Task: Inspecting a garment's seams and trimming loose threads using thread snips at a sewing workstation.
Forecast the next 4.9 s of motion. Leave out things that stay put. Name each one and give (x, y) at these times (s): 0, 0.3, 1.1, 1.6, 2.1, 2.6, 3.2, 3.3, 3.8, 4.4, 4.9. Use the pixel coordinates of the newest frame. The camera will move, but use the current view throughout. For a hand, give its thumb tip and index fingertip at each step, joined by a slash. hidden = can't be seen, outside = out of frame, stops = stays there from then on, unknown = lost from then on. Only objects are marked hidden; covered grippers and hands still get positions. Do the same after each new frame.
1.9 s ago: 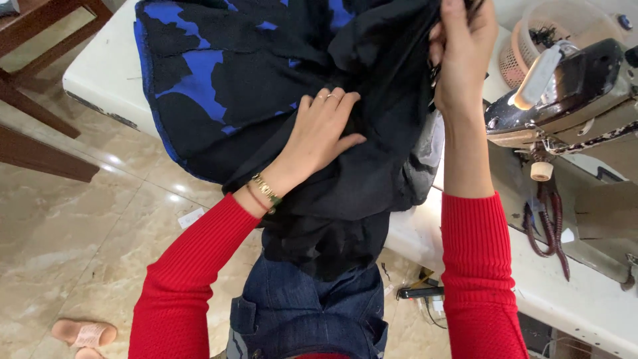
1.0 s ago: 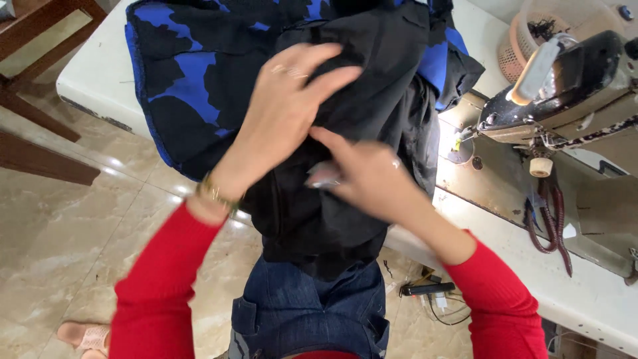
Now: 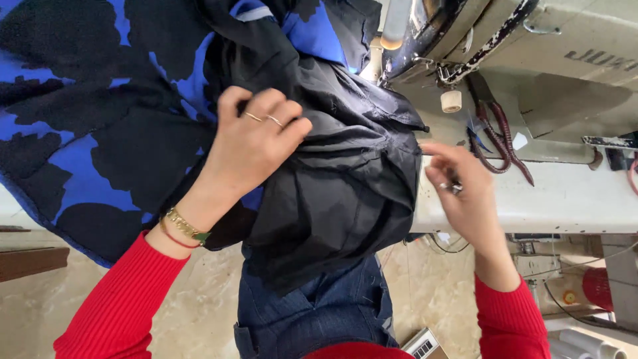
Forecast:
black and blue patterned garment: (214, 125) (215, 126) (234, 118) (236, 119) (234, 115) (242, 123) stops
small metal thread snips: (452, 183) (377, 203) (405, 159) (425, 135) (371, 132) stops
left hand: (296, 124)/(299, 121) (314, 111)/(318, 115) (348, 131)/(352, 125) (354, 119)/(357, 121) (355, 118)/(359, 116) (351, 119)/(360, 117) (351, 118)/(359, 116) (351, 118)/(359, 115) (351, 116)/(359, 115) (352, 120)/(358, 117) (355, 123)/(359, 120)
right hand: (422, 171)/(426, 143) (382, 189)/(361, 178) (394, 145)/(398, 144) (411, 134)/(422, 124) (374, 130)/(360, 110) stops

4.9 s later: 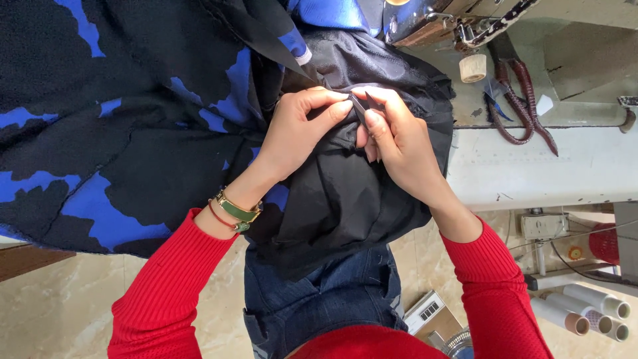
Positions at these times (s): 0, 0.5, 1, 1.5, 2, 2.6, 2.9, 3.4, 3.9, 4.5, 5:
small metal thread snips: (367, 111) (371, 110) (381, 102) (371, 118) (372, 115) (383, 113) (402, 118) (372, 119) (372, 118) (388, 111) (373, 118)
left hand: (350, 103)/(356, 98) (351, 105)/(357, 103) (350, 103)/(358, 105) (351, 101)/(359, 102) (350, 104)/(359, 100) (357, 109)/(361, 98) (349, 97)/(356, 98) (335, 94)/(347, 114) (354, 104)/(365, 102) stops
right hand: (372, 112)/(358, 91) (362, 112)/(371, 100) (377, 104)/(378, 93) (370, 123)/(364, 94) (371, 120)/(365, 93) (380, 116)/(373, 89) (405, 122)/(394, 95) (372, 121)/(360, 94) (373, 121)/(363, 98) (385, 113)/(378, 94) (372, 124)/(366, 98)

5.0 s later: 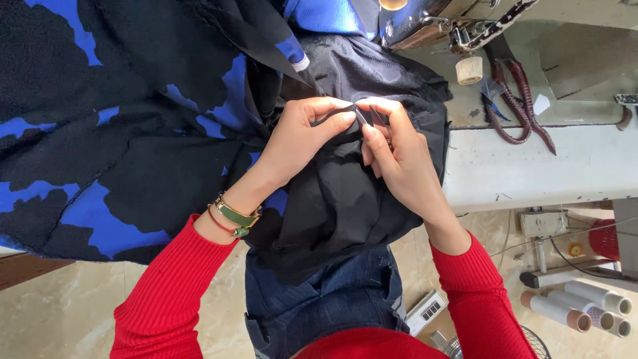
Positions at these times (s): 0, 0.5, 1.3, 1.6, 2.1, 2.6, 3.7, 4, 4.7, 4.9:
small metal thread snips: (370, 122) (370, 123) (367, 119) (366, 118) (367, 120) (368, 121) (382, 112) (369, 116) (379, 127) (372, 126)
left hand: (353, 110)/(364, 106) (354, 117)/(362, 115) (348, 109)/(352, 105) (349, 112)/(353, 105) (351, 114)/(354, 107) (350, 115)/(352, 110) (352, 118)/(353, 115) (351, 123)/(353, 118) (345, 106)/(355, 108) (345, 105)/(355, 108)
right hand: (369, 127)/(363, 102) (370, 125)/(360, 111) (367, 123)/(360, 100) (365, 124)/(359, 101) (368, 122)/(358, 105) (370, 122)/(359, 108) (359, 112)/(365, 111) (364, 109)/(373, 113) (377, 133)/(367, 107) (369, 134)/(361, 108)

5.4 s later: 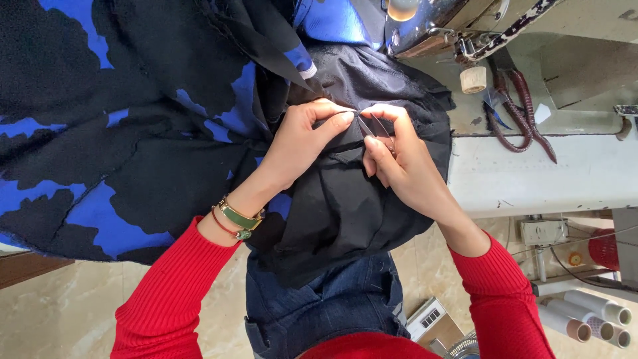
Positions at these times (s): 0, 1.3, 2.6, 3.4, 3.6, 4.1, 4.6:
small metal thread snips: (374, 132) (380, 134) (390, 126) (414, 142) (401, 137) (443, 106) (523, 172)
left hand: (349, 112)/(360, 114) (360, 125)/(364, 110) (359, 130)/(364, 128) (362, 135)/(362, 112) (360, 138)/(355, 114) (360, 134)/(365, 129) (352, 136)/(357, 135)
right hand: (371, 141)/(366, 113) (379, 133)/(367, 113) (366, 120)/(374, 121) (380, 129)/(378, 106) (368, 127)/(369, 126) (411, 104)/(405, 125) (535, 163)/(499, 178)

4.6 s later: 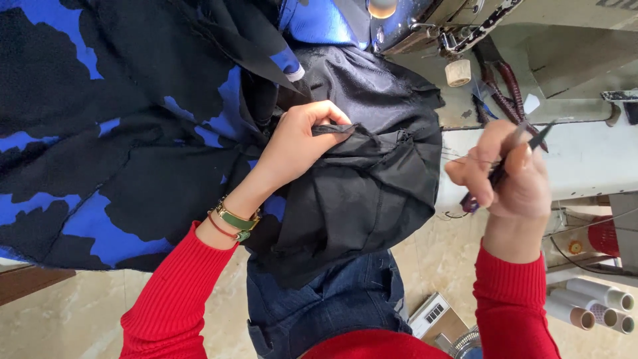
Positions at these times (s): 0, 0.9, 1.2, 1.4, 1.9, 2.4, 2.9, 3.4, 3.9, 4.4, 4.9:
black and blue patterned garment: (209, 130) (216, 145) (218, 147) (218, 144) (247, 140) (229, 137) (226, 137) stops
small metal thread snips: (508, 160) (410, 198) (361, 213) (387, 207) (416, 218) (491, 195) (529, 159) (408, 166) (428, 188) (392, 170) (435, 172)
left hand: (343, 133)/(348, 132) (378, 249)/(377, 243) (376, 251)/(377, 246) (384, 274)/(386, 263) (397, 288)/(406, 282) (366, 169)/(374, 163) (354, 157)/(358, 159) (351, 156)/(356, 159) (391, 166)/(387, 166) (374, 153)/(371, 165) (386, 203)/(375, 169)
right hand: (519, 149)/(486, 166) (392, 223)/(404, 178) (354, 214)/(375, 206) (381, 208)/(391, 200) (388, 200)/(402, 169) (469, 169)/(462, 176) (521, 139)/(524, 128) (384, 149)/(382, 151) (397, 158)/(394, 163) (387, 180)/(391, 175) (400, 181)/(406, 143)

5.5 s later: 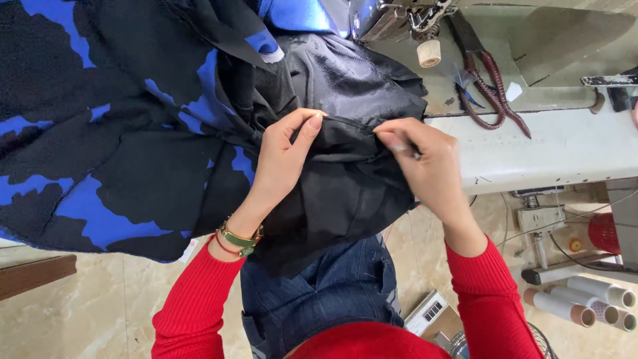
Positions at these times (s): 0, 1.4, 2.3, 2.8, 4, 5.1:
small metal thread snips: (407, 148) (376, 123) (380, 94) (356, 102) (357, 101) (377, 92)
left hand: (316, 118)/(328, 123) (320, 75)/(324, 94) (347, 86)/(347, 79) (341, 90)/(344, 81) (341, 94)/(344, 88) (343, 105)/(325, 119)
right hand: (381, 132)/(376, 130) (353, 114)/(359, 129) (383, 98)/(388, 68) (355, 108)/(347, 81) (351, 108)/(345, 83) (348, 98)/(359, 102)

